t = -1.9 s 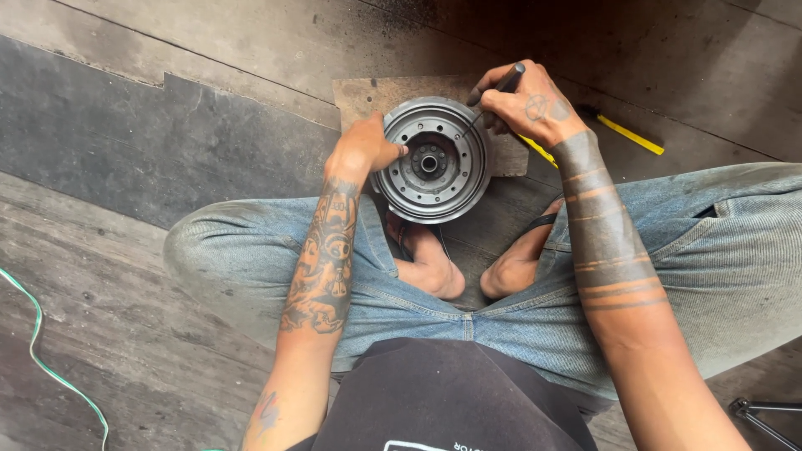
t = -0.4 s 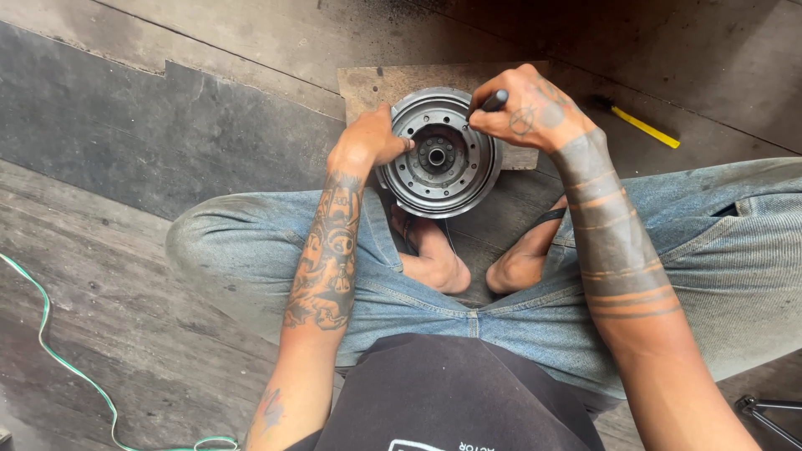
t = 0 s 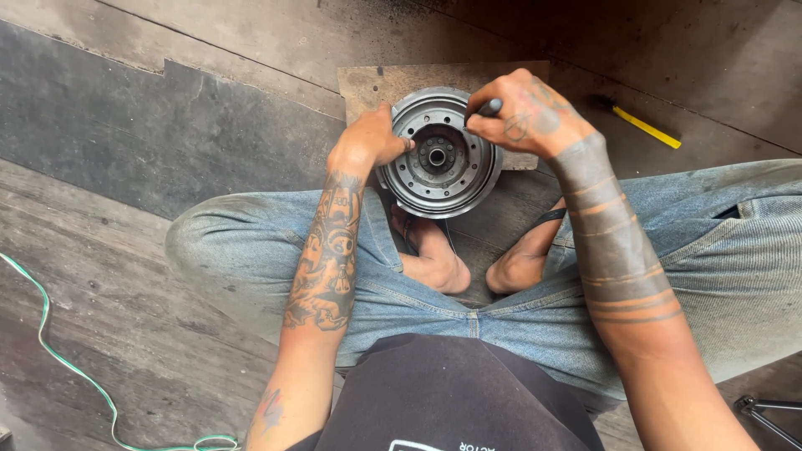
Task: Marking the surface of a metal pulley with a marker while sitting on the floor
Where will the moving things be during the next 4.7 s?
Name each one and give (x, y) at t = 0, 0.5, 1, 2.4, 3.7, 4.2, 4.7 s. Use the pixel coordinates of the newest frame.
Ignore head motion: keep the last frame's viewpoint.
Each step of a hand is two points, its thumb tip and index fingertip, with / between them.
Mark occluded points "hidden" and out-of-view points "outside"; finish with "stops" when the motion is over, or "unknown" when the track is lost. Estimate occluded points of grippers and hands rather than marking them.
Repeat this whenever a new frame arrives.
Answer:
round silver metal pulley: (437, 154) (437, 154) (442, 160) (443, 162) (424, 141) stops
black-handled thin-tipped marking tool: (484, 111) (505, 84) (499, 104) (479, 134) (491, 115) stops
left hand: (407, 146)/(384, 119) (407, 146)/(386, 122) (413, 142)/(392, 107) (421, 145)/(408, 104) (395, 129)/(376, 88) stops
right hand: (476, 125)/(473, 111) (495, 88)/(480, 91) (486, 116)/(488, 128) (474, 142)/(469, 143) (481, 129)/(475, 121) (477, 123)/(472, 123) (477, 123)/(472, 121)

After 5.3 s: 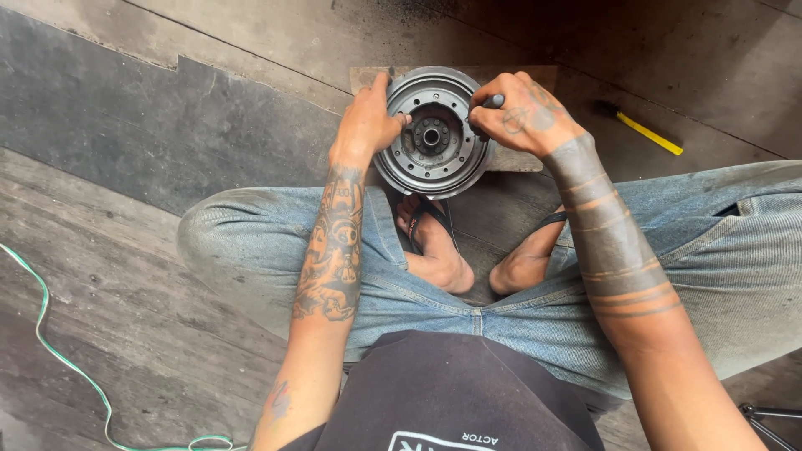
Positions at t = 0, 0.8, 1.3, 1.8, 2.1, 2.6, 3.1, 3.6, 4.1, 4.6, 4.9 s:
black-handled thin-tipped marking tool: (486, 106) (489, 100) (509, 90) (504, 92) (485, 100) (484, 106) (499, 96) (504, 100) (503, 100) (500, 107) (498, 106)
right hand: (475, 116)/(475, 116) (478, 111)/(480, 103) (505, 94)/(489, 99) (497, 96)/(481, 108) (476, 109)/(476, 108) (477, 114)/(477, 107) (487, 109)/(472, 116) (494, 110)/(481, 118) (490, 111)/(477, 116) (491, 119)/(483, 116) (484, 116)/(479, 119)

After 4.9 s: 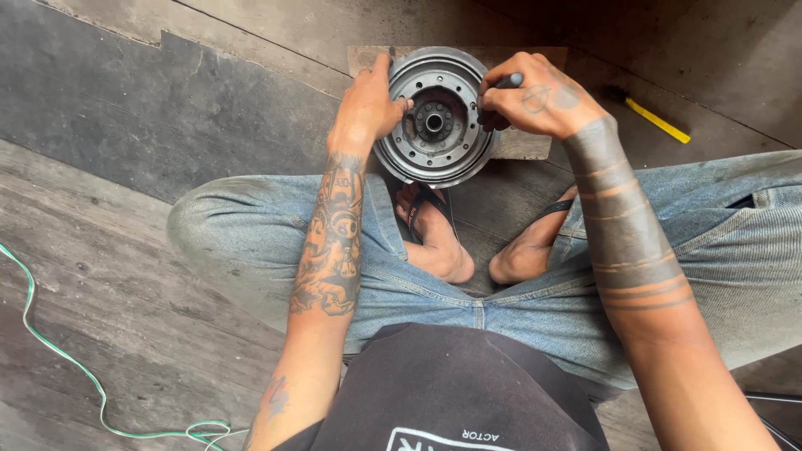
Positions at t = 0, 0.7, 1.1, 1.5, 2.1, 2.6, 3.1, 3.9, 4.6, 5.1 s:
round silver metal pulley: (434, 119) (436, 117) (433, 120) (435, 119) (436, 119) (438, 120) (437, 121) (428, 134) (443, 136) (439, 140)
black-handled thin-tipped marking tool: (501, 88) (504, 89) (503, 91) (497, 95) (487, 104) (503, 93) (510, 90) (673, 25) (572, 149) (525, 170)
left hand: (405, 104)/(387, 62) (406, 103)/(388, 61) (404, 106)/(386, 64) (405, 104)/(386, 62) (407, 106)/(390, 62) (408, 107)/(390, 64) (408, 107)/(390, 64) (400, 118)/(385, 81) (403, 143)/(376, 134) (411, 128)/(396, 78)
right hand: (487, 99)/(481, 102) (493, 103)/(484, 104) (492, 103)/(483, 102) (485, 105)/(482, 105) (478, 112)/(480, 102) (491, 104)/(481, 109) (498, 102)/(483, 106) (652, 34)/(641, 4) (562, 164)/(563, 123) (519, 190)/(521, 159)

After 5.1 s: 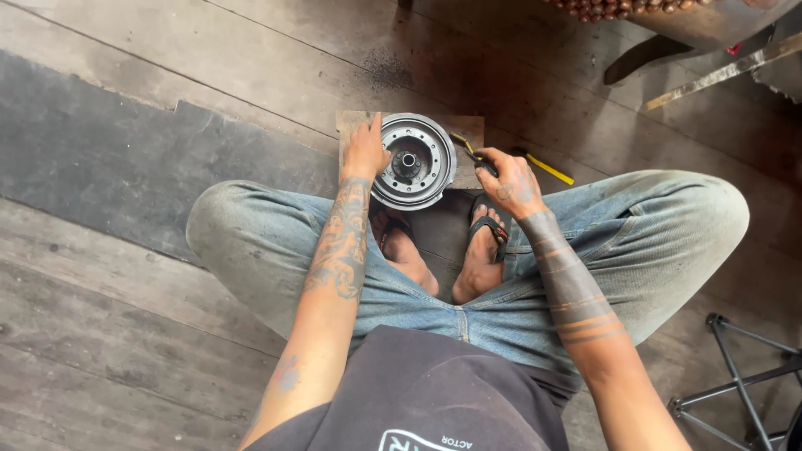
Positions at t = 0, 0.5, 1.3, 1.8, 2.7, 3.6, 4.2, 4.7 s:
round silver metal pulley: (409, 162) (417, 152) (424, 146) (425, 148) (424, 139) stops
black-handled thin-tipped marking tool: (480, 159) (492, 136) (427, 121) (424, 127) (433, 113) (432, 108) (432, 105) (428, 111)
left hand: (388, 152)/(375, 116) (399, 153)/(358, 141) (400, 154)/(382, 126) (401, 156)/(382, 128) (402, 150)/(385, 121) stops
right hand: (478, 172)/(476, 154) (487, 144)/(486, 128) (431, 134)/(423, 113) (428, 139)/(417, 120) (435, 121)/(422, 112) (415, 111)/(419, 118) (435, 103)/(436, 109) (422, 106)/(431, 106)

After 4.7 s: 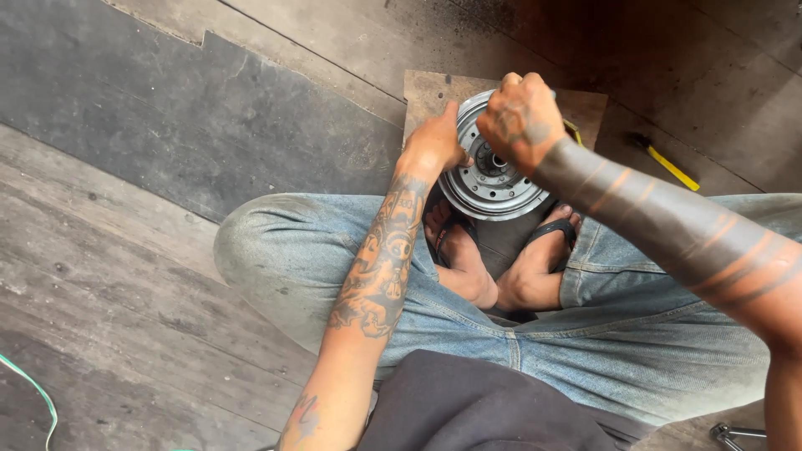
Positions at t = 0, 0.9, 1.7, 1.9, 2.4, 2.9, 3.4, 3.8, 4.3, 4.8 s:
black-handled thin-tipped marking tool: (511, 135) (499, 150) (491, 151) (500, 146) (504, 139) (494, 138) (502, 133) (508, 129) (515, 124) (501, 167)
right hand: (504, 122)/(516, 126) (503, 164)/(495, 142) (493, 150)/(493, 137) (502, 148)/(494, 133) (517, 138)/(506, 143) (502, 145)/(493, 145) (505, 142)/(501, 149) (479, 128)/(481, 122) (525, 118)/(512, 120) (499, 139)/(493, 140)

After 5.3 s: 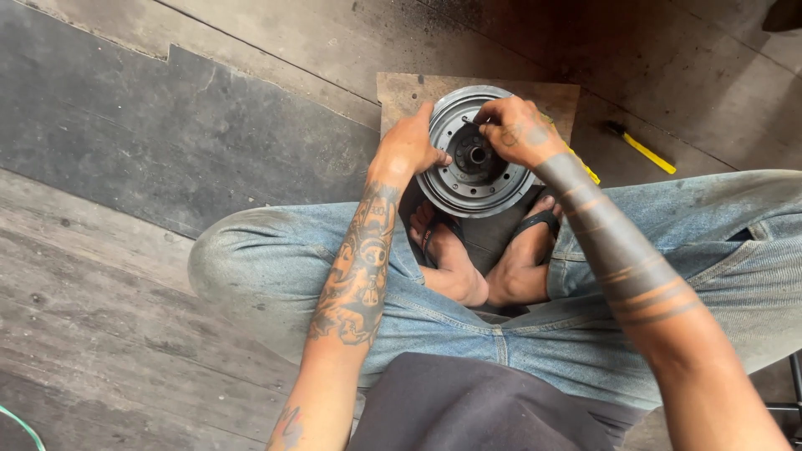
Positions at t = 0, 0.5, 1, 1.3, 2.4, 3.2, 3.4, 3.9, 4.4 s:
round silver metal pulley: (477, 152) (476, 149) (475, 148) (475, 148) (471, 152) (450, 174) stops
black-handled thin-tipped marking tool: (482, 129) (498, 119) (517, 107) (497, 122) (607, 80) (639, 109) (633, 110) (596, 100) (554, 104)
left hand: (449, 162)/(429, 109) (449, 157)/(429, 103) (440, 161)/(431, 100) (440, 161)/(430, 99) (433, 162)/(421, 101) (407, 96)/(397, 93) (418, 113)/(430, 98) (421, 110)/(416, 104) (464, 127)/(468, 79)
right hand: (483, 125)/(477, 125) (475, 120)/(475, 132) (479, 113)/(487, 119) (495, 112)/(487, 119) (615, 90)/(609, 75) (642, 116)/(635, 95) (634, 118)/(628, 97) (597, 106)/(591, 89) (547, 115)/(543, 100)

